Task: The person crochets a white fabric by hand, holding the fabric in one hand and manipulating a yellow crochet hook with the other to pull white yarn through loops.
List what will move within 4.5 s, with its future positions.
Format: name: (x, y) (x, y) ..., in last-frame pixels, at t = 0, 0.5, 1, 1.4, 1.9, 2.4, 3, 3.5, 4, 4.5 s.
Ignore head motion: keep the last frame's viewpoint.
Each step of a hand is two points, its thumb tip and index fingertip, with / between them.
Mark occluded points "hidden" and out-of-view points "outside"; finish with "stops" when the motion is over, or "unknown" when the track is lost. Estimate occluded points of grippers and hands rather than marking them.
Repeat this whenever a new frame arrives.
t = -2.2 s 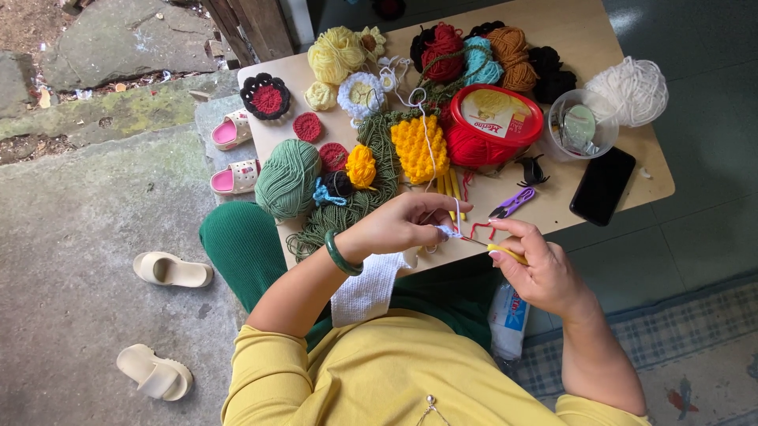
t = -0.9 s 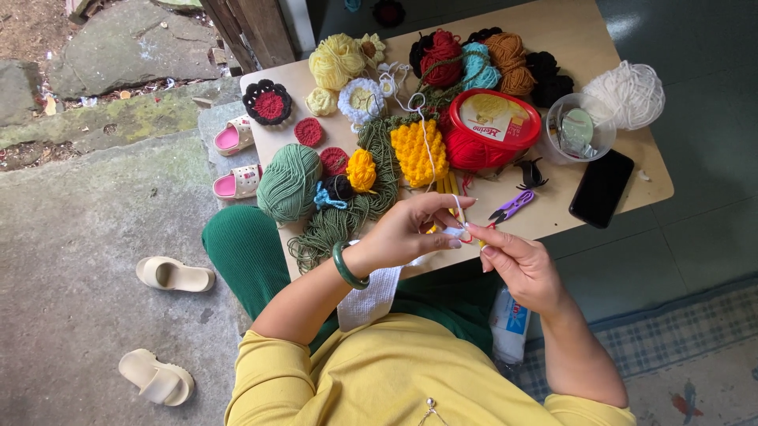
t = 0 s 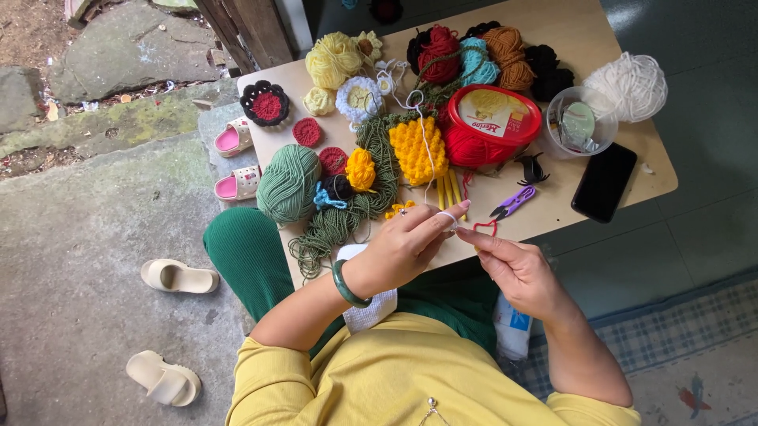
white crocheted fabric: (373, 310) (376, 311) (357, 262) (372, 301) (372, 309) (369, 304) (364, 298) (366, 305) (366, 316) (371, 315)
yellow crochet hook: (471, 240) (472, 243) (462, 236) (464, 243) (468, 242) (467, 241) (488, 256) (471, 244) hidden hidden
left hand: (446, 230)/(465, 208) (445, 228)/(464, 208) (448, 229)/(457, 201) (443, 239)/(450, 192) (447, 236)/(460, 201) (446, 242)/(452, 195) (435, 245)/(455, 221) (449, 240)/(455, 211) (440, 230)/(451, 226) (437, 226)/(455, 211)
right hand: (486, 257)/(464, 240) (475, 247)/(454, 225) (469, 243)/(455, 218) (465, 245)/(450, 225) (477, 249)/(457, 230) (471, 245)/(479, 219) (484, 263)/(482, 228) (474, 249)/(457, 231) (484, 252)/(457, 236) (471, 249)/(452, 229)

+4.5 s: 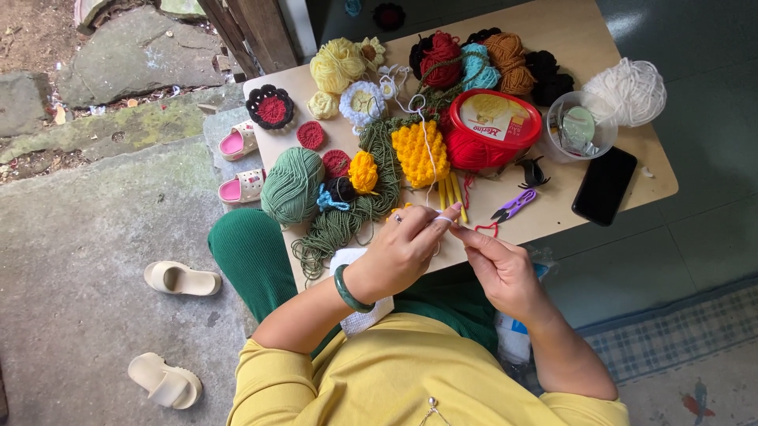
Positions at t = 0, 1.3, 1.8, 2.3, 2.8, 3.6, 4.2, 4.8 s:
white crocheted fabric: (372, 315) (367, 310) (351, 266) (366, 306) (364, 303) (418, 256) (405, 263) (391, 271)
yellow crochet hook: hidden (469, 246) (465, 238) (470, 243) (481, 260) (440, 246) (436, 222) hidden
left hand: (437, 228)/(455, 212) (444, 236)/(450, 209) (452, 234)/(468, 211) (439, 243)/(448, 206) (438, 247)/(455, 227) (442, 262)/(438, 211) (415, 232)/(418, 193) (380, 248)/(387, 237)
right hand: (471, 250)/(452, 230) (477, 247)/(455, 227) (475, 242)/(464, 223) (475, 251)/(478, 227) (485, 264)/(471, 238) (467, 257)/(446, 250) (447, 229)/(428, 211) (437, 258)/(407, 247)

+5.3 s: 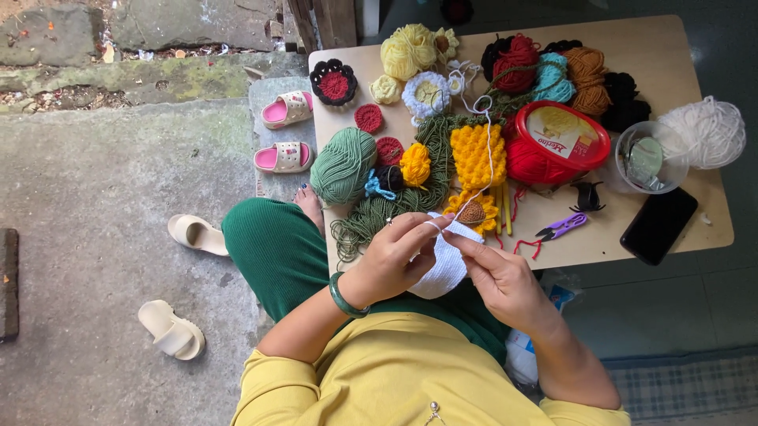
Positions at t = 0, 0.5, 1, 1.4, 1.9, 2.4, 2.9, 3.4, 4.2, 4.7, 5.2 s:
yellow crochet hook: hidden (459, 244) (466, 244) (472, 244) (481, 248) (489, 265) (478, 252) (475, 248) (471, 243) (477, 252) (476, 244)
left hand: (431, 239)/(451, 226) (447, 241)/(450, 207) (447, 241)/(457, 215) (462, 243)/(477, 223) (444, 245)/(460, 204) (447, 256)/(474, 224) (462, 253)/(474, 219) (458, 245)/(467, 230) (464, 238)/(469, 204) (454, 245)/(468, 223) (469, 246)/(475, 201)
right hand: (470, 259)/(445, 235) (462, 254)/(449, 232) (488, 261)/(459, 235) (479, 247)/(471, 226) (488, 258)/(496, 227) (494, 271)/(482, 239) (489, 261)/(468, 240) (492, 265)/(463, 244) (480, 248)/(471, 230) (493, 262)/(469, 236) (481, 251)/(486, 228)

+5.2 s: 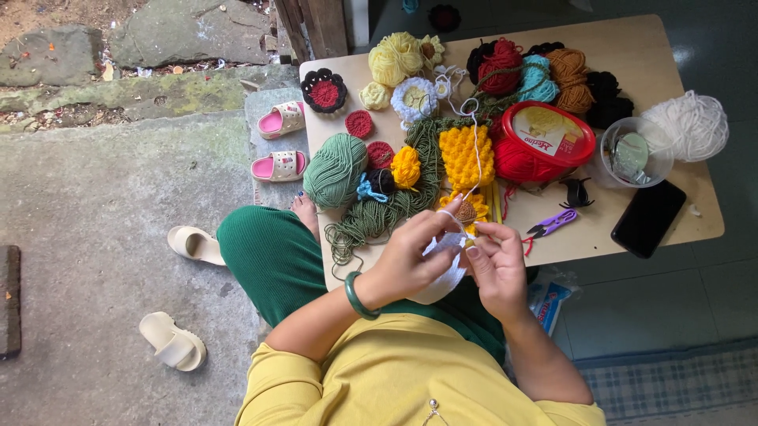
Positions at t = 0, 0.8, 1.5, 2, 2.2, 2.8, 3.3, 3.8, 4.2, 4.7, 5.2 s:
yellow crochet hook: (469, 244) (491, 262) (486, 262) (482, 254) (482, 253) (492, 247) (487, 242) (484, 243) (475, 244) stops
left hand: (461, 245)/(464, 200) (441, 254)/(468, 231) (442, 253)/(467, 221) (457, 261)/(475, 212) (457, 259)/(473, 210) (464, 254)/(478, 199) (456, 245)/(466, 193) (453, 248)/(470, 200) (456, 247)/(466, 204) stops
right hand: (474, 250)/(478, 228) (487, 265)/(491, 228) (492, 270)/(488, 230) (490, 261)/(469, 243) (494, 259)/(471, 241) (504, 254)/(484, 224) (497, 250)/(480, 224) (498, 261)/(477, 238) (497, 258)/(471, 240) (502, 260)/(473, 242) (496, 261)/(471, 245)

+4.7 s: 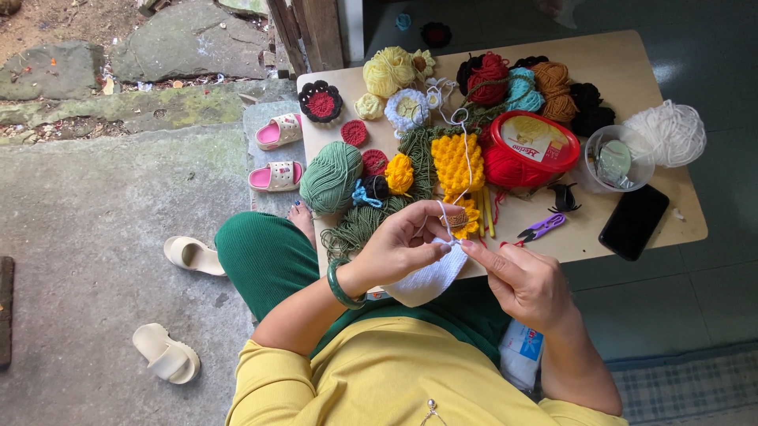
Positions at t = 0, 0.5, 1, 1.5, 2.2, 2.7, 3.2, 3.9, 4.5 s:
white crocheted fabric: (426, 277) (426, 278) (427, 278) (441, 278) (440, 279) (440, 292) (434, 280) (428, 277) (426, 278)
yellow crochet hook: (464, 246) (465, 248) (468, 250) (471, 249) (475, 256) stops
left hand: (450, 250)/(459, 209) (445, 248)/(456, 207) (447, 251)/(460, 209) (451, 248)/(462, 212) (455, 246)/(464, 210) (462, 246)/(465, 202) (453, 251)/(453, 195) (444, 252)/(458, 209) (446, 252)/(461, 214)
right hand: (494, 261)/(465, 243) (487, 261)/(463, 246) (487, 265)/(466, 253) (489, 264)/(468, 250) (480, 264)/(465, 243) (478, 252)/(465, 241) (482, 261)/(486, 245) (482, 266)/(474, 258) (484, 270)/(476, 261)

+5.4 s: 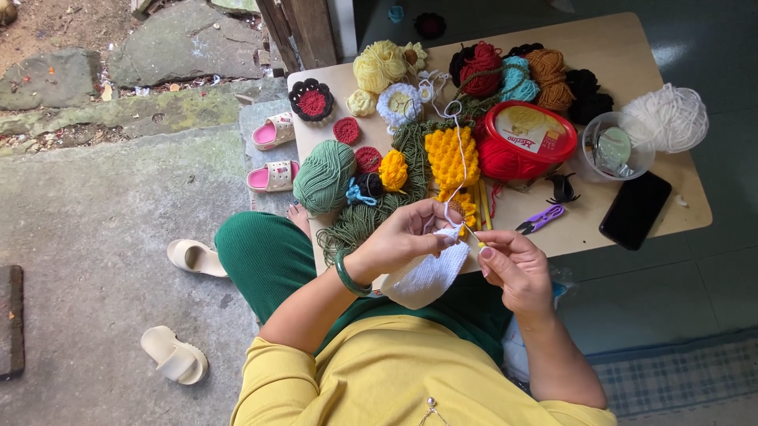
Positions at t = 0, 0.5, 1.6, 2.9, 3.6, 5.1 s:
yellow crochet hook: (481, 246) (484, 258) (478, 244) (496, 259) (489, 250) (495, 252)
left hand: (453, 245)/(460, 220) (452, 245)/(455, 233) (453, 231)/(449, 217) (459, 253)/(458, 239) (460, 253)/(465, 230) (457, 250)/(470, 228)
right hand: (485, 251)/(477, 233) (490, 264)/(480, 249) (484, 249)/(472, 231) (467, 252)/(465, 237) (482, 246)/(477, 242) (470, 244)/(467, 237)

